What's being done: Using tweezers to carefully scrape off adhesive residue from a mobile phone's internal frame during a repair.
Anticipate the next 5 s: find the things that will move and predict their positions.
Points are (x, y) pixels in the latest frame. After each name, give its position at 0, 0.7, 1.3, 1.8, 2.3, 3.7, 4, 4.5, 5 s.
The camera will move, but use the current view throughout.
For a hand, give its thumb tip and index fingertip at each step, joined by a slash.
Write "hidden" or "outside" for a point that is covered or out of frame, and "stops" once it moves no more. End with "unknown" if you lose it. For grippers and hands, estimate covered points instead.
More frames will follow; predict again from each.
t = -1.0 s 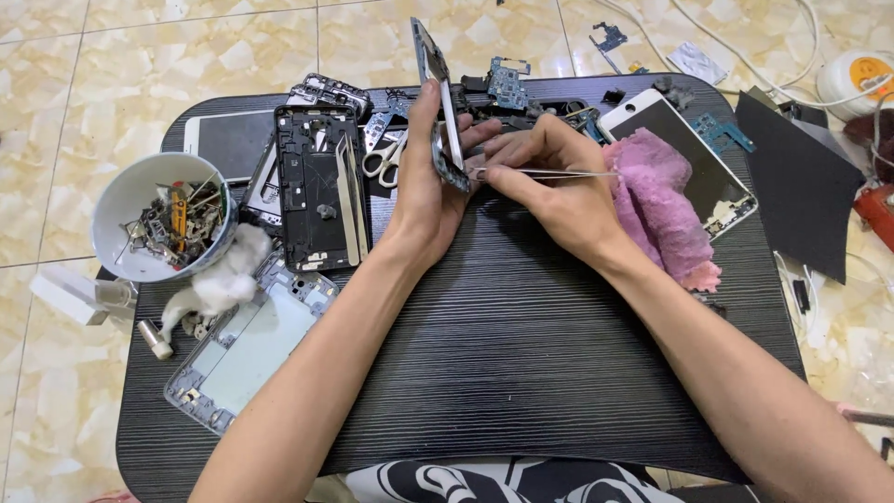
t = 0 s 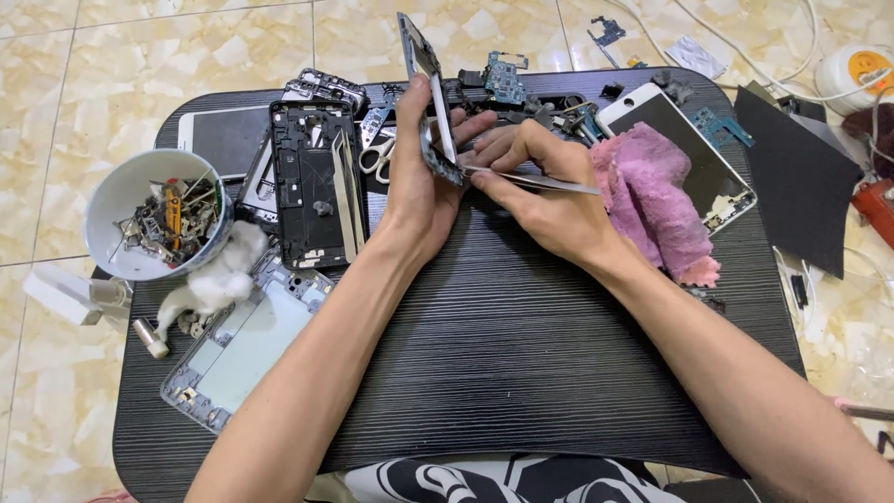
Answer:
left hand: (411, 91)/(465, 109) (414, 95)/(463, 109) (410, 91)/(463, 110) (412, 91)/(465, 107) (411, 91)/(464, 110) (414, 95)/(464, 111) (417, 96)/(464, 107) (423, 96)/(465, 104) (427, 100)/(467, 107)

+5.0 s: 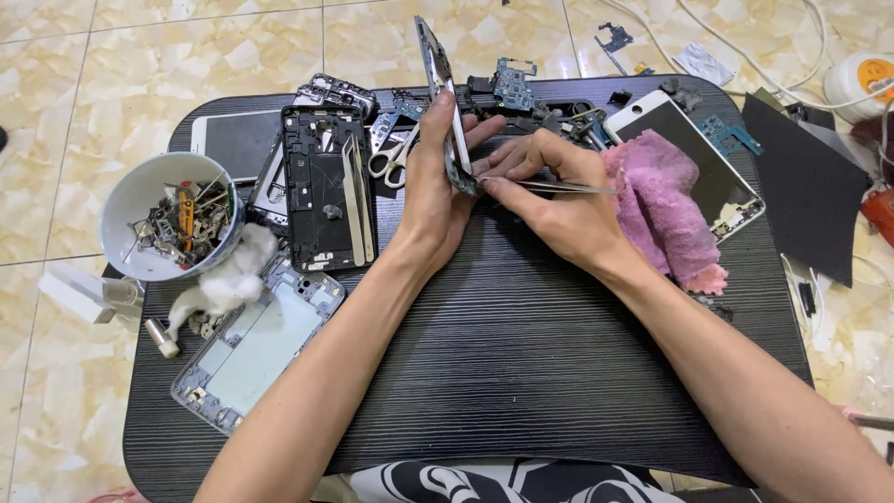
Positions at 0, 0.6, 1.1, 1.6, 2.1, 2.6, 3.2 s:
phone internal frame: (450, 108) (455, 101) (456, 103) (441, 137) (441, 130) (446, 133) (463, 157)
metal tweezers: (546, 186) (544, 179) (546, 179) (561, 172) (575, 164) (567, 162) (585, 157)
left hand: (435, 105)/(473, 112) (452, 111)/(482, 112) (448, 110)/(481, 112) (440, 129)/(479, 103) (456, 121)/(469, 102) (461, 131)/(458, 107) (452, 138)/(419, 129)
right hand: (491, 189)/(521, 189) (490, 181)/(518, 190) (493, 182)/(522, 188) (507, 169)/(536, 160) (518, 149)/(541, 157) (515, 146)/(536, 152) (531, 153)/(544, 141)

